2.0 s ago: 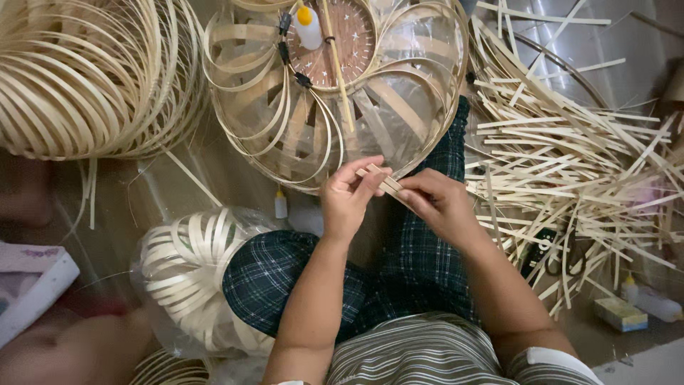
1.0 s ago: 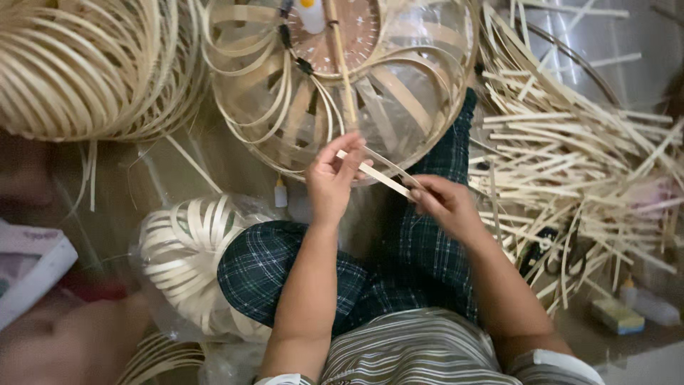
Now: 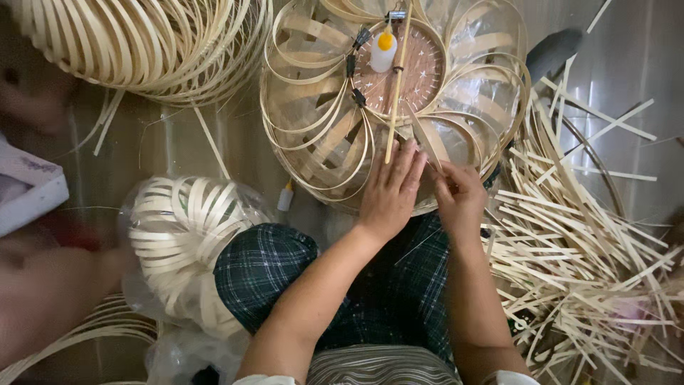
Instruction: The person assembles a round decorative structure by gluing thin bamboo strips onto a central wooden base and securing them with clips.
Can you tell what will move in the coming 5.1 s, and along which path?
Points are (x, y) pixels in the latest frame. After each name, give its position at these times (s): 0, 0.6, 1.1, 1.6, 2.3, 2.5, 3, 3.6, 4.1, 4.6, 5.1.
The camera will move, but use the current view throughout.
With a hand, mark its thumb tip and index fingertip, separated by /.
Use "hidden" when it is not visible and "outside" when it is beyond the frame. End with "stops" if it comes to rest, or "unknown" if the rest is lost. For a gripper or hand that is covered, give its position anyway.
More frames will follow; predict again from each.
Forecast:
white glue bottle with yellow cap: (383, 51) (383, 51) (383, 51) (383, 51) (383, 51) (383, 51) (383, 51) (383, 51) (383, 51) (465, 66) (459, 151)
pair of thin bamboo strips: (427, 148) (428, 145) (444, 179) (444, 171) (444, 138) (445, 140) (434, 145) (442, 148) (448, 158) (454, 169) hidden
round bamboo structure with wooden base: (398, 83) (393, 84) (394, 86) (394, 83) (393, 77) (394, 77) (383, 87) (395, 81) (394, 75) (400, 81) (407, 84)
left hand: (413, 180)/(420, 151) (423, 176)/(426, 146) (425, 175)/(428, 143) (426, 175)/(428, 144) (426, 170)/(430, 138) (426, 171)/(430, 140) (420, 170)/(421, 143) (430, 170)/(432, 139) (429, 176)/(432, 145) (444, 179)/(442, 145) (445, 177)/(443, 153)
right hand: (436, 175)/(440, 162) (437, 176)/(441, 163) (539, 179)/(537, 170) (464, 165)/(460, 151) (459, 154)/(452, 140) (461, 155)/(452, 140) (455, 156)/(449, 143) (459, 152)/(455, 133) (391, 81)/(414, 22) (427, 79)/(452, 57) (440, 163)/(466, 138)

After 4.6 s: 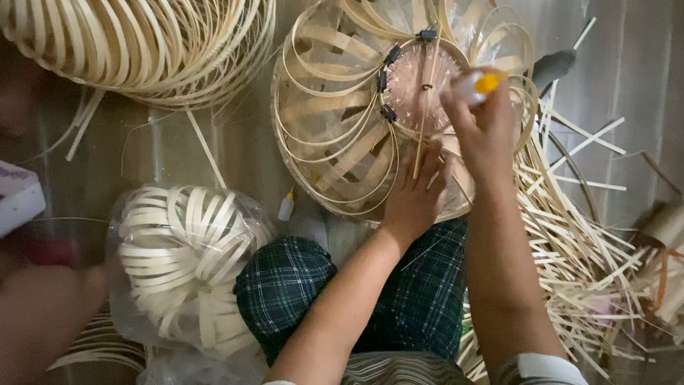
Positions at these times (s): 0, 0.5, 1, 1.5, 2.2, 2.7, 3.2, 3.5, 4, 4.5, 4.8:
white glue bottle with yellow cap: (473, 88) (463, 165) (459, 163) (456, 160) (460, 161) (490, 134) (439, 82) (422, 65) stops
black binder clip: (426, 35) (426, 35) (426, 35) (426, 35) (426, 35) (426, 35) (426, 35) (426, 35) (426, 35) (451, 24) (469, 4)
right hand: (445, 96)/(468, 79) (449, 176)/(476, 154) (442, 168)/(467, 148) (442, 164)/(468, 145) (445, 161)/(473, 151) (479, 149)/(492, 129) (428, 97)/(448, 66) (415, 83)/(440, 53) (457, 50)/(458, 10) (444, 43)/(450, 20) (464, 16)/(468, 4)

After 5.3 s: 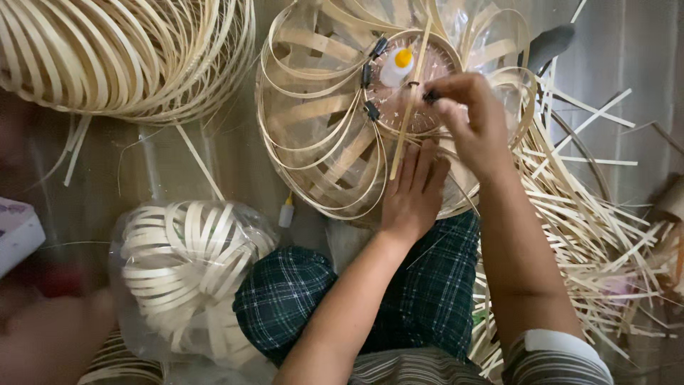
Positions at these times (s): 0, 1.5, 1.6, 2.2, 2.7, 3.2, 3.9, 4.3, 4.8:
black binder clip: (431, 96) (408, 140) (393, 171) (392, 172) (396, 122) (398, 122) (395, 141) stops
pair of thin bamboo strips: (457, 184) hidden hidden hidden hidden hidden (477, 179) hidden hidden
round bamboo structure with wooden base: (401, 94) (400, 94) (400, 95) (398, 90) (397, 88) (399, 85) (400, 91) (411, 101) (407, 106)
left hand: (438, 182)/(443, 159) (442, 186)/(441, 154) (442, 179)/(437, 149) (438, 185)/(437, 155) (440, 186)/(440, 155) (442, 183)/(441, 156) (344, 135)/(349, 112) (373, 113)/(371, 96) (380, 120)/(369, 103)
right hand: (437, 100)/(438, 89) (401, 148)/(414, 126) (390, 180)/(394, 160) (390, 180)/(394, 161) (391, 129)/(399, 120) (391, 127)/(402, 122) (389, 165)/(406, 126) (455, 82)/(458, 57) (445, 65)/(443, 52)

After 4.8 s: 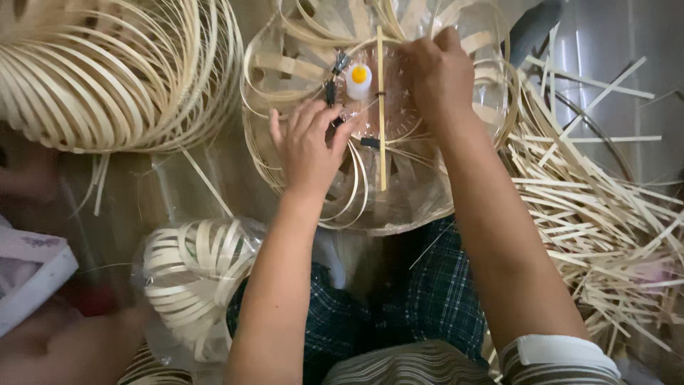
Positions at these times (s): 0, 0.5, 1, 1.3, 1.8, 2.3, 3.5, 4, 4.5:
white glue bottle with yellow cap: (358, 81) (358, 81) (358, 81) (358, 81) (374, 70) (372, 66) hidden hidden (265, 174)
round bamboo structure with wooden base: (377, 105) (373, 104) (377, 104) (379, 100) (388, 104) (384, 102) (364, 95) (371, 95) (387, 103)
left hand: (350, 123)/(337, 108) (354, 128)/(332, 110) (361, 138)/(317, 54) (367, 140)/(342, 28) (356, 91)/(364, 40) (374, 102)/(372, 41) (246, 191)/(232, 182) (253, 169)/(240, 151) (348, 105)/(347, 72)
right hand: (411, 56)/(406, 44) (409, 55)/(406, 43) (414, 63)/(407, 49) (414, 64)/(411, 50) (409, 76)/(406, 60) (406, 76)/(405, 58) (400, 51)/(398, 56) (409, 51)/(411, 51) (419, 66)/(414, 54)

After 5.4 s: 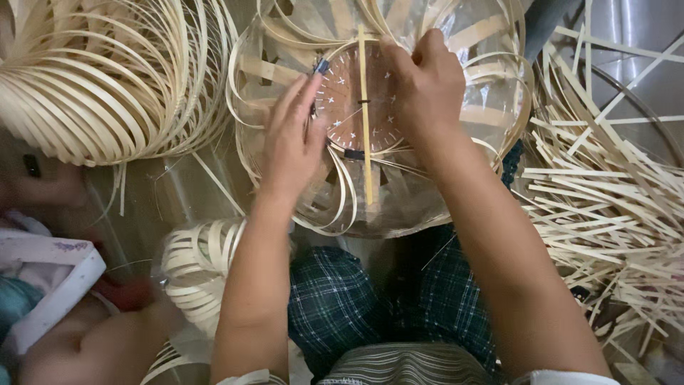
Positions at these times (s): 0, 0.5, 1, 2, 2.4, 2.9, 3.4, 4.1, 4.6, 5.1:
left hand: (324, 117)/(317, 73) (352, 142)/(331, 85) (343, 157)/(349, 36) (339, 147)/(362, 31) (344, 147)/(364, 34) (342, 151)/(373, 52) (341, 143)/(362, 28) (347, 146)/(372, 36) (348, 150)/(376, 50) (344, 166)/(352, 143)
right hand: (395, 64)/(384, 42) (396, 62)/(383, 44) (393, 69)/(380, 43) (361, 185)/(375, 142) (376, 181)/(382, 145) (370, 180)/(378, 141) (365, 66)/(381, 62) (402, 71)/(413, 57) (418, 72)/(424, 69) (399, 159)/(397, 142)

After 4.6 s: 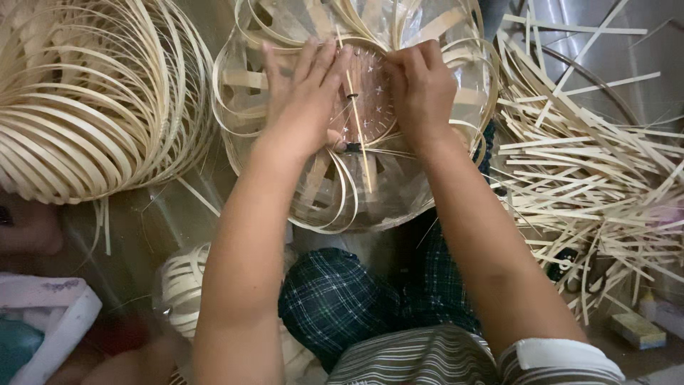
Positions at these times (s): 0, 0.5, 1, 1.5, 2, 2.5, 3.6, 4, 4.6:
round bamboo structure with wooden base: (354, 102) (350, 99) (341, 101) (340, 100) (346, 98) (348, 100) (368, 103) (362, 102) (352, 92)
left hand: (333, 142)/(347, 42) (332, 158)/(336, 133) (322, 161)/(328, 141) (326, 157)/(328, 142) (309, 136)/(288, 106) (335, 147)/(296, 105) (340, 152)/(300, 108) (337, 151)/(298, 107) (331, 137)/(294, 93)
right hand: (389, 59)/(395, 55) (383, 143)/(378, 127) (382, 139)/(374, 128) (396, 139)/(382, 119) (392, 64)/(378, 46) (396, 58)/(378, 42) (393, 107)/(391, 72) (395, 134)/(388, 110) (379, 140)/(372, 131)

